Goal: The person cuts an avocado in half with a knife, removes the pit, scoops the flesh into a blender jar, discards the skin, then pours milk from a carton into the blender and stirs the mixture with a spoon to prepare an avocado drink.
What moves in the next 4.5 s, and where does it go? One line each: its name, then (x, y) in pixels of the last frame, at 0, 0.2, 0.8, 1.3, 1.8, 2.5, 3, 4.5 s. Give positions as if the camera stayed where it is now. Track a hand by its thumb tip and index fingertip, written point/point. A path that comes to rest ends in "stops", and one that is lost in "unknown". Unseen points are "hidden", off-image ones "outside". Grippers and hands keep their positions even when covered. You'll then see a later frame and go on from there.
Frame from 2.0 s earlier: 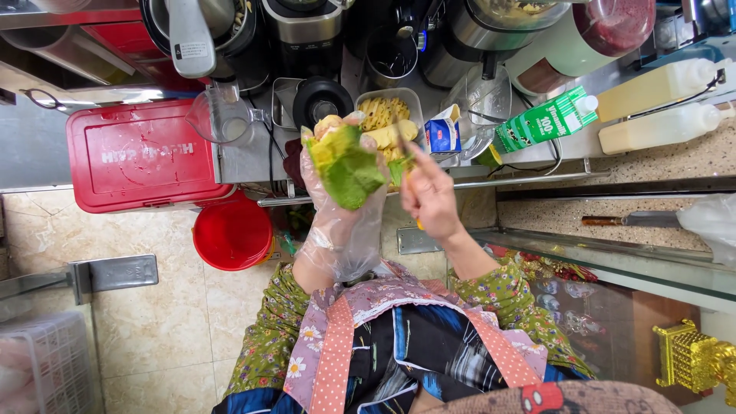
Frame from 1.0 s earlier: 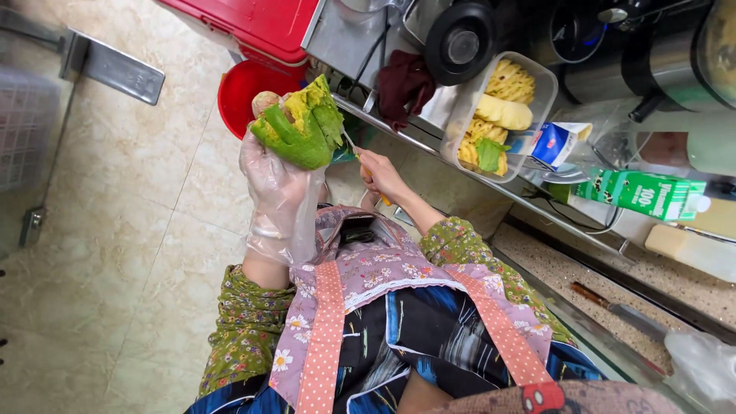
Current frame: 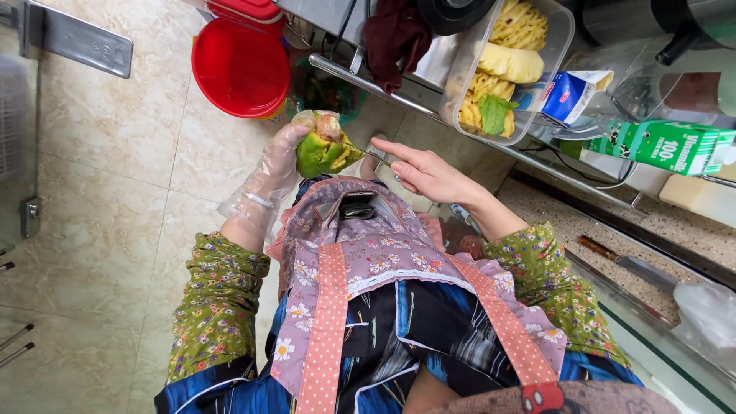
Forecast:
large cut avocado: (323, 152) (321, 153) (319, 150) (316, 153) (329, 82) (364, 149) (416, 97) (428, 111)
orange-handled knife: (388, 164) (386, 162) (368, 152) (371, 138) (378, 167) (438, 194) (463, 145) (484, 142)
left hand: (306, 124)/(329, 116) (303, 129)/(324, 118) (306, 126)/(323, 117) (302, 127)/(316, 123) (267, 67)/(303, 44) (283, 159)/(355, 64) (343, 58)/(401, 32) (413, 90)/(451, 70)
right hand: (392, 168)/(374, 140) (386, 164)/(370, 138) (376, 159)/(360, 138) (377, 144)/(365, 126) (386, 175)/(383, 122) (454, 217)/(434, 146) (485, 150)/(470, 105) (485, 164)/(494, 119)

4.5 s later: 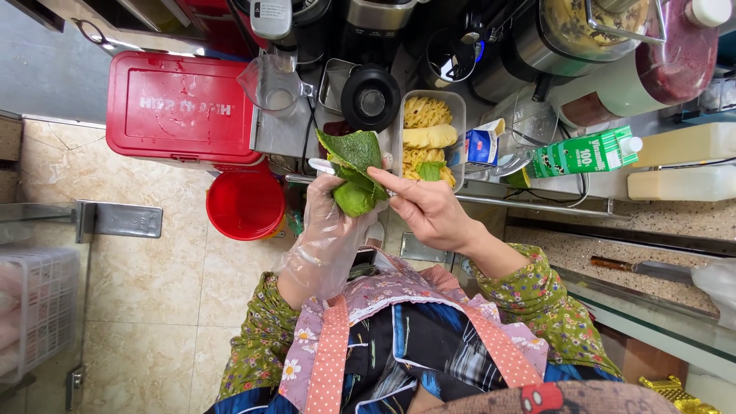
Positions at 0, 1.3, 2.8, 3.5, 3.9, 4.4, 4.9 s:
large cut avocado: (355, 182) (284, 212) (306, 190) (316, 195) stops
orange-handled knife: (379, 186) (427, 141) (332, 211) (341, 195) (324, 199) (333, 195) (333, 192)
strip of avocado peel: (353, 149) (418, 113) hidden hidden hidden hidden hidden
left hand: (340, 171)/(362, 153) (245, 199)/(307, 167) (260, 170)/(296, 150) (286, 167)/(311, 151) (289, 173)/(308, 153) (289, 173)/(298, 151) (295, 179)/(291, 157)
right hand: (391, 201)/(376, 170) (451, 156)/(426, 137) (345, 212)/(331, 188) (353, 206)/(337, 186) (340, 207)/(317, 177) (339, 203)/(321, 166) (338, 196)/(319, 167)

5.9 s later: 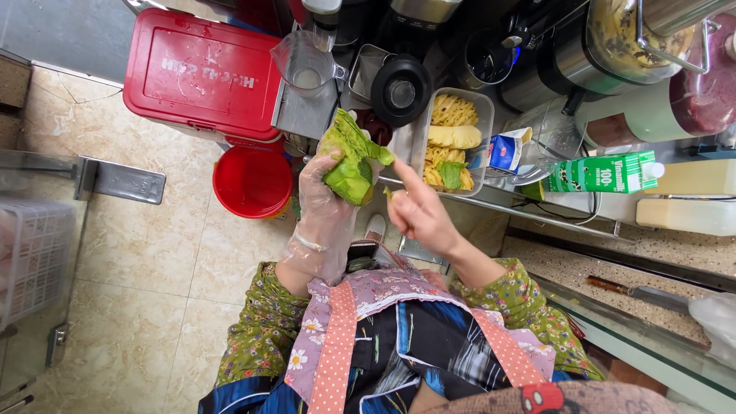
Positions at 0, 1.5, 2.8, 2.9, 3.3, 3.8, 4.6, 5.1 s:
large cut avocado: (347, 167) (350, 185) (289, 231) (285, 233) (312, 168) outside hidden hidden
orange-handled knife: (384, 189) (419, 150) (405, 215) (394, 226) (357, 209) (385, 224) (450, 195) (434, 200)
avocado slice with green skin: (452, 174) (452, 174) (452, 174) (452, 174) (452, 174) (452, 174) (452, 174) (498, 157)
strip of avocado peel: (366, 145) (382, 137) (399, 192) (372, 213) (350, 194) hidden hidden hidden
left hand: (333, 157)/(348, 119) (329, 160)/(376, 147) (285, 221)/(314, 206) (276, 220)/(305, 204) (291, 141)/(322, 127) outside (411, 148)/(412, 132) (401, 174)/(401, 164)
right hand: (396, 196)/(385, 155) (429, 160)/(408, 134) (412, 218)/(394, 204) (400, 229)/(382, 215) (364, 213)/(363, 190) (392, 231)/(383, 204) (456, 191)/(452, 174) (440, 191)/(434, 177)

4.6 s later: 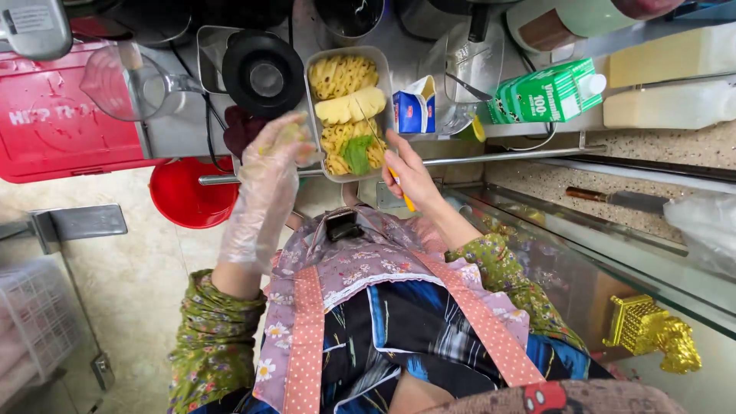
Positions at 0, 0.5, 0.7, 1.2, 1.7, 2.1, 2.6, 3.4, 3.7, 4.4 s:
orange-handled knife: (385, 161) (372, 170) (375, 160) (356, 160) outside outside outside outside outside (407, 62)
avocado slice with green skin: (360, 153) (361, 151) (367, 150) (298, 120) outside outside outside outside (35, 115) (231, 180)
left hand: (303, 139)/(301, 118) (315, 163)/(315, 148) (326, 174)/(329, 160) (312, 125)/(313, 101) outside outside outside outside (104, 135)/(103, 86) (254, 183)/(252, 174)
right hand: (387, 157)/(383, 135) (372, 160)/(366, 144) (382, 159)/(368, 144) (366, 171)/(356, 125) outside outside outside outside outside outside

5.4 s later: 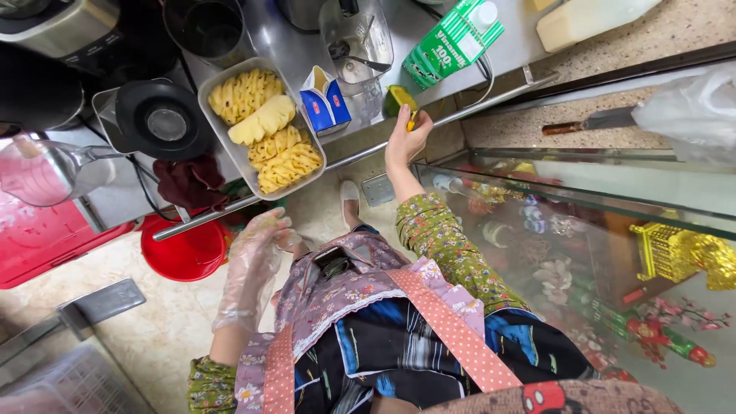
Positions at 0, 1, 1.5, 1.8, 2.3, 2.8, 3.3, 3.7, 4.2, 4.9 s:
orange-handled knife: (411, 115) (416, 147) (264, 215) (192, 271) (182, 246) (182, 249) (198, 259) (197, 244) (197, 260) (199, 242)
small dark green avocado half: (398, 101) (380, 152) (197, 221) (188, 237) (178, 249) (173, 254) (182, 256) (183, 256) (177, 259) (189, 242)
left hand: (273, 223)/(277, 211) (300, 207)/(305, 187) (140, 223)/(170, 193) (123, 244)/(155, 207) (126, 266)/(132, 229) (106, 275)/(143, 226) (127, 265)/(155, 239) (140, 270)/(145, 238) (145, 290)/(147, 229) (167, 276)/(161, 218)
right hand: (407, 105)/(423, 112) (380, 173)/(394, 138) (252, 228)/(241, 180) (201, 274)/(168, 239) (188, 253)/(182, 230) (193, 260)/(175, 240) (201, 270)/(172, 243) (203, 252)/(182, 235) (209, 269)/(178, 233) (212, 256)/(184, 223)

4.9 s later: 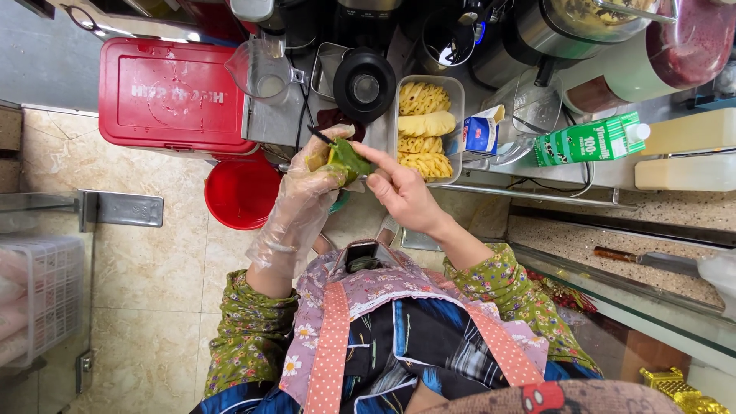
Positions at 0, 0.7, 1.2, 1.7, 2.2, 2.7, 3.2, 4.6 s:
orange-handled knife: (362, 164) (361, 173) (368, 166) (370, 168) (368, 169) (368, 165) (370, 162) (327, 212)
small dark green avocado half: (346, 162) (345, 164) (344, 162) (344, 167) (343, 165) (345, 162) (353, 166) (298, 240)
left hand: (339, 176)/(346, 132) (341, 181)/(345, 132) (346, 183)/(341, 137) (346, 190)/(350, 137) (333, 166)/(344, 136) (335, 171)/(347, 134) (349, 181)/(351, 138) (291, 238)/(308, 221)
right hand: (368, 180)/(358, 145) (368, 185)/(356, 147) (377, 170)/(358, 151) (377, 174)/(357, 154) (371, 178)/(358, 151) (376, 176)/(364, 159) (378, 171)/(378, 181) (334, 216)/(338, 224)

